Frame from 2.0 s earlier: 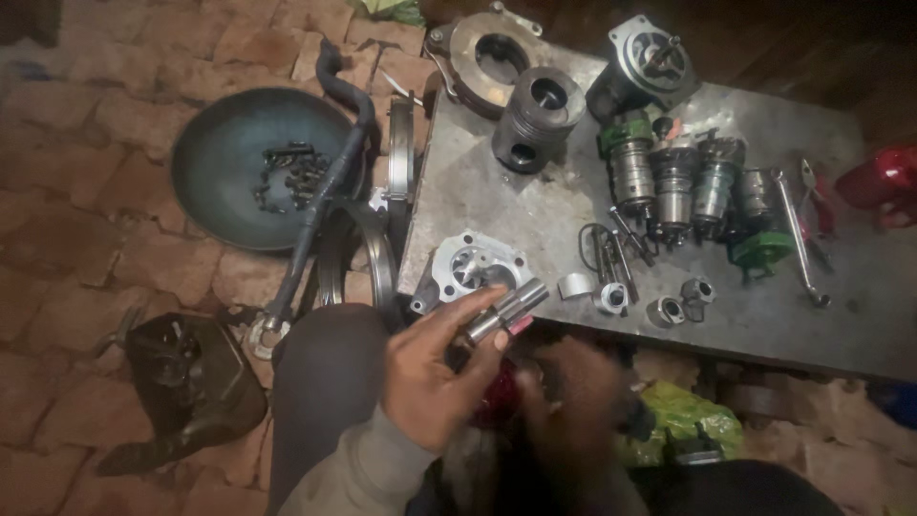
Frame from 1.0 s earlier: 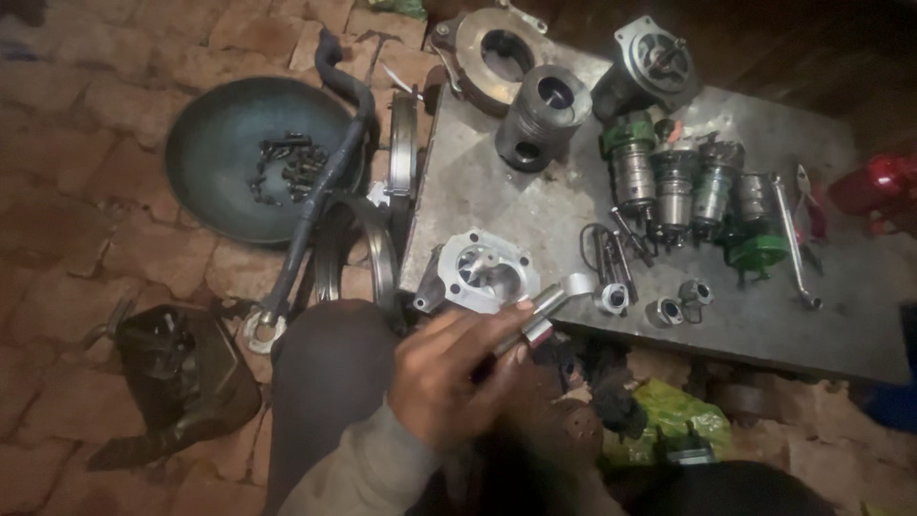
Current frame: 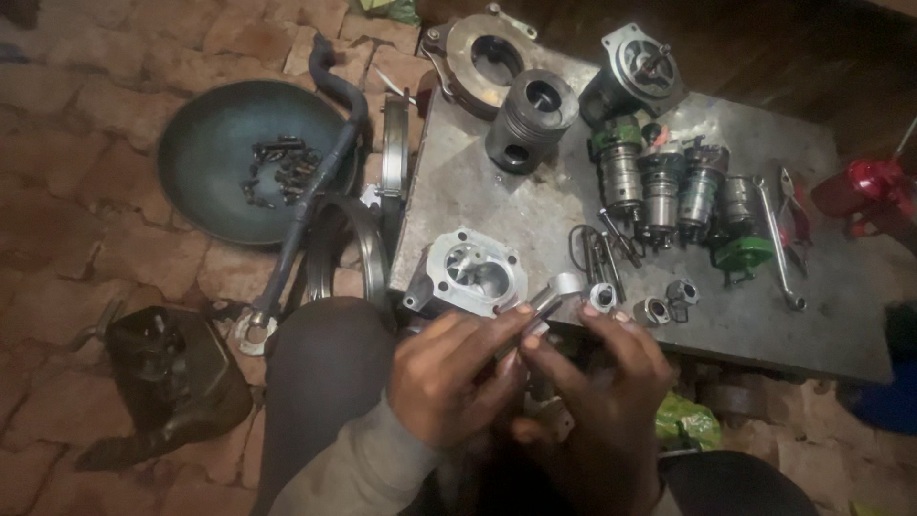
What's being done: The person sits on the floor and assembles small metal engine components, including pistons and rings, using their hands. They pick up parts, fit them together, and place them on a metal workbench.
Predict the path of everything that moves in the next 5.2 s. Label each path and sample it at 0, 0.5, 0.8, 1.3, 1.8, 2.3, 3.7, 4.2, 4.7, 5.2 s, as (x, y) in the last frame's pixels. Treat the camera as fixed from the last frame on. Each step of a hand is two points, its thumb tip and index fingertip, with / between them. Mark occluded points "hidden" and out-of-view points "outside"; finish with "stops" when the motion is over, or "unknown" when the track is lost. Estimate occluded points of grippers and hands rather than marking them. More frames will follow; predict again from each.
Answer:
steel gear shaft: (532, 324) (533, 322) (535, 326) (557, 347) (561, 356) (527, 318) (514, 314) (496, 302) (516, 322) (498, 305)
left hand: (511, 352)/(525, 304) (514, 353)/(525, 307) (515, 351)/(527, 312) (541, 380)/(530, 345) (533, 365)/(532, 349) (516, 349)/(504, 336) (505, 341)/(486, 330) (484, 327)/(467, 316) (495, 341)/(472, 320) (478, 318)/(449, 307)
right hand: (518, 415)/(543, 337) (529, 385)/(567, 319) (547, 364)/(596, 303) (711, 331)/(606, 264) (743, 364)/(643, 264) (513, 412)/(543, 324) (515, 392)/(546, 319) (453, 408)/(465, 379) (447, 391)/(460, 364) (451, 392)/(464, 363)

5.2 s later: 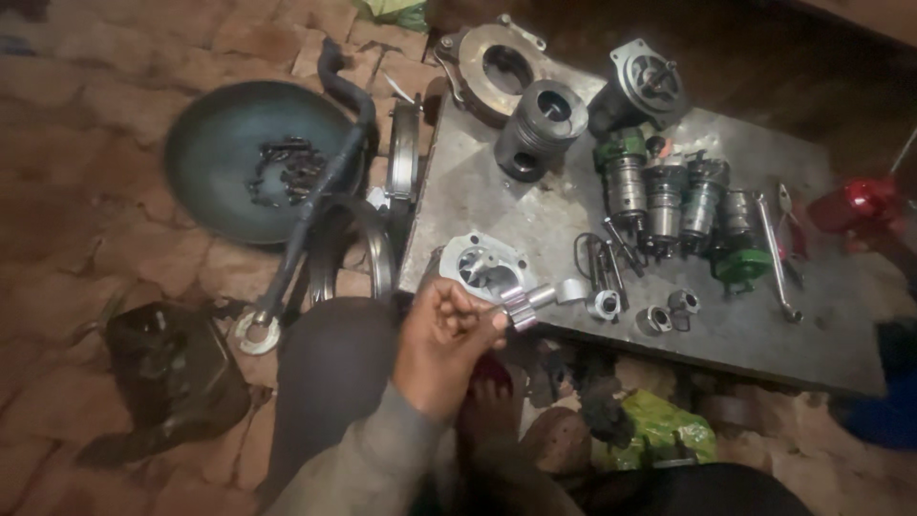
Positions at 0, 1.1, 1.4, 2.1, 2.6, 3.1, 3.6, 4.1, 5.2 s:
steel gear shaft: (520, 307) (526, 304) (538, 322) (525, 306) (520, 241) (529, 274) (530, 278) (555, 293) (539, 249)
left hand: (500, 319)/(471, 307) (508, 328)/(492, 325) (520, 334)/(502, 333) (504, 318)/(490, 319) (493, 253)/(463, 267) (503, 278)/(478, 289) (505, 288)/(478, 302) (527, 294)/(501, 300) (471, 208)/(461, 194)
right hand: (457, 393)/(471, 365) (515, 412)/(547, 378) (498, 419)/(544, 345) (544, 391)/(580, 356) (524, 394)/(540, 374) (549, 397)/(560, 393) (554, 392)/(560, 392) (600, 329)/(592, 280) (551, 252)/(544, 238)

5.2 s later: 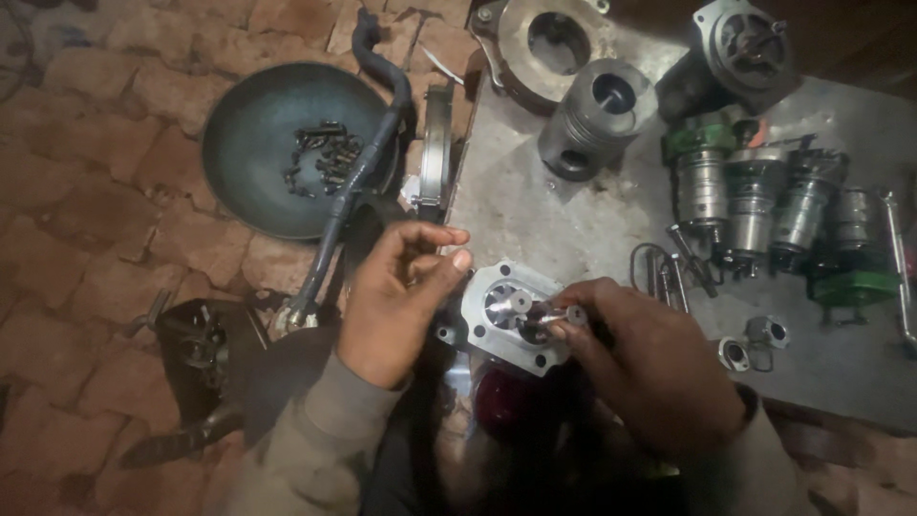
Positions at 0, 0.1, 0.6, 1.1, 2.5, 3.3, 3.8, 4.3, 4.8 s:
steel gear shaft: (550, 318) (545, 320) (548, 320) (538, 317) (540, 319) (541, 318) (545, 313) (545, 321) (563, 302)
aluminium gear pump housing: (513, 318) (513, 318) (513, 318) (513, 318) (513, 318) (508, 313) (514, 306) (524, 314) (536, 298)
left hand: (462, 262)/(452, 240) (462, 263)/(451, 243) (464, 265)/(453, 248) (466, 264)/(456, 245) (474, 272)/(468, 251) (494, 366)/(497, 250) (499, 361)/(503, 243) (499, 361)/(504, 247) (511, 345)/(514, 226)
right hand: (564, 328)/(560, 299) (554, 325)/(555, 302) (555, 325)/(554, 299) (543, 326)/(546, 300) (541, 324)/(546, 308) (541, 328)/(548, 303) (547, 326)/(551, 294) (521, 378)/(559, 256) (524, 359)/(574, 259)

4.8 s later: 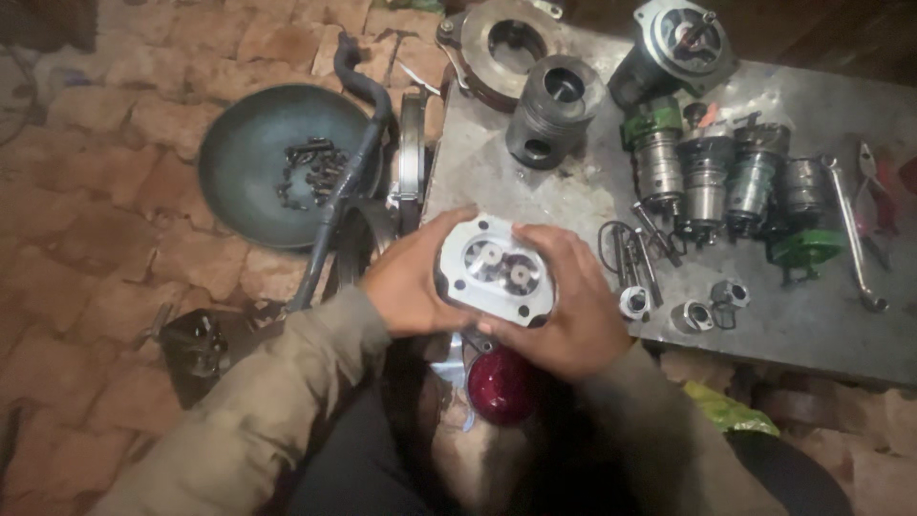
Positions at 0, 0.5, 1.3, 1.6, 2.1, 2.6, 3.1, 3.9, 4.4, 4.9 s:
aluminium gear pump housing: (496, 272) (561, 229) (559, 250) (557, 251) (567, 213) (540, 208) (530, 207) stops
silver bearing bushing: (633, 301) (633, 301) (633, 301) (633, 301) (633, 301) (633, 301) (633, 301) (633, 301) (600, 308) (565, 315)
left hand: (478, 317)/(473, 212) (557, 215)/(543, 150) (533, 171)/(551, 175) (531, 172)/(555, 183) (510, 194)/(494, 207) (492, 226)/(478, 223) (473, 199)/(441, 163) (282, 347)/(247, 285) (565, 318)/(573, 281) (560, 321)/(564, 293)
right hand: (490, 328)/(523, 233) (607, 227)/(579, 199) (615, 221)/(571, 213) (607, 221)/(566, 214) (612, 191)/(575, 191) (562, 184)/(562, 177) (709, 218)/(735, 192) (701, 266)/(755, 206) (625, 329)/(637, 293) (565, 333)/(583, 285)

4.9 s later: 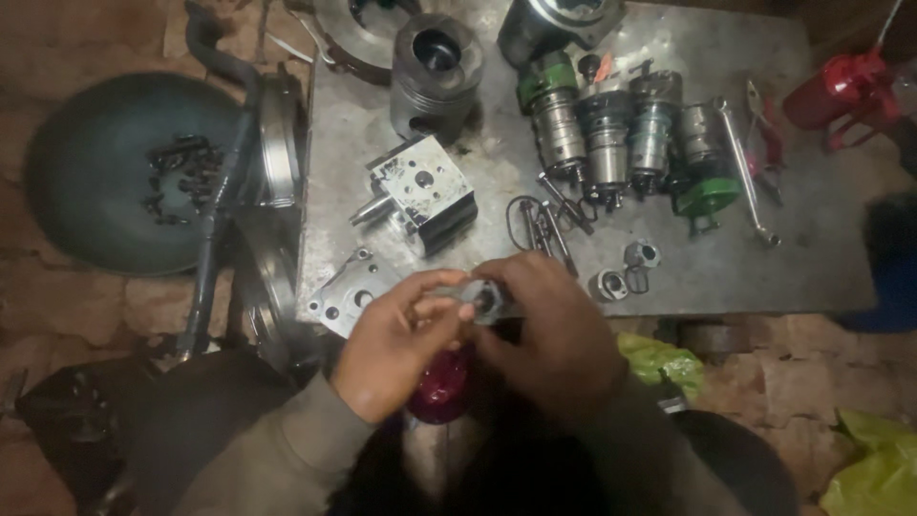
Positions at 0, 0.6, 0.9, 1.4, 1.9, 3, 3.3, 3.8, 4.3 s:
silver bearing bushing: (480, 298) (460, 283) (451, 277) (454, 277) (457, 277) (430, 267) (421, 271) (447, 287) (454, 281)
silver bearing bushing: (507, 270) (507, 270) (512, 272) (520, 239) (508, 262) (500, 311) (497, 327) (493, 266) (486, 269)
left hand: (468, 314)/(471, 280) (444, 293)/(453, 255) (447, 294)/(447, 250) (446, 301)/(449, 249) (439, 298)/(450, 248) (418, 289)/(422, 234) (403, 294)/(413, 235) (436, 312)/(444, 257) (448, 307)/(450, 251)
right hand: (470, 331)/(480, 277) (582, 232)/(594, 199) (533, 291)/(518, 245) (552, 248)/(520, 207) (529, 270)/(514, 236) (471, 333)/(434, 256) (482, 333)/(457, 269) (527, 258)/(516, 230) (500, 269)/(508, 244)

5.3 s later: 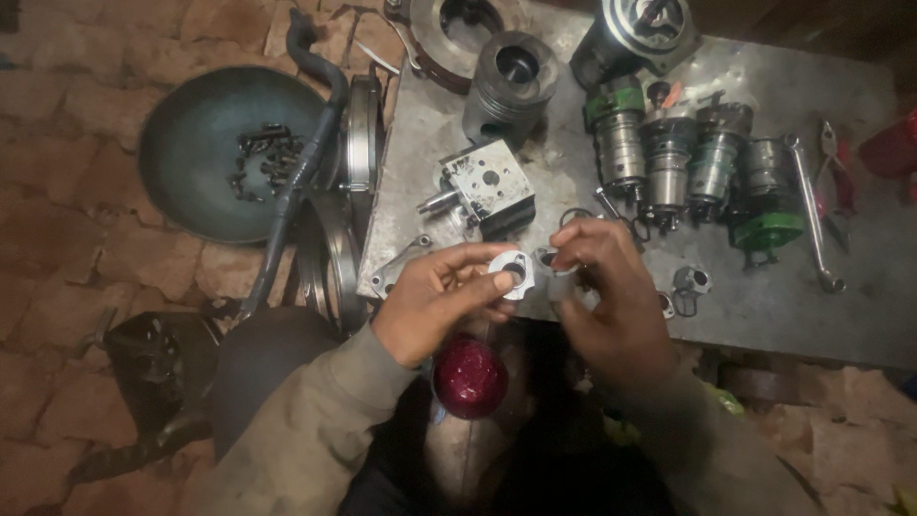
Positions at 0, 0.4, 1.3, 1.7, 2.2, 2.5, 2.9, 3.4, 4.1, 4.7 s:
silver bearing bushing: (512, 274) (519, 274) (526, 274) (522, 265) (514, 258) (518, 254) (523, 262) (527, 267) (535, 262) (535, 262)
silver bearing bushing: (556, 271) (557, 275) (549, 292) (557, 283) (556, 282) (548, 280) (565, 272) stops
left hand: (500, 280)/(514, 252) (502, 287)/(513, 260) (525, 289)/(515, 270) (526, 268)/(507, 259) (516, 278)/(492, 274) (520, 286)/(500, 246) (522, 281)/(512, 243) (508, 276)/(520, 248) (528, 290)/(526, 246) (526, 274)/(517, 244)
right hand: (559, 289)/(561, 262) (558, 291)/(565, 264) (546, 303)/(554, 281) (554, 305)/(559, 264) (552, 302)/(553, 264) (545, 297)/(538, 269) (572, 288)/(553, 256) (551, 290)/(544, 251) (666, 235)/(671, 215) (645, 220)/(654, 217)

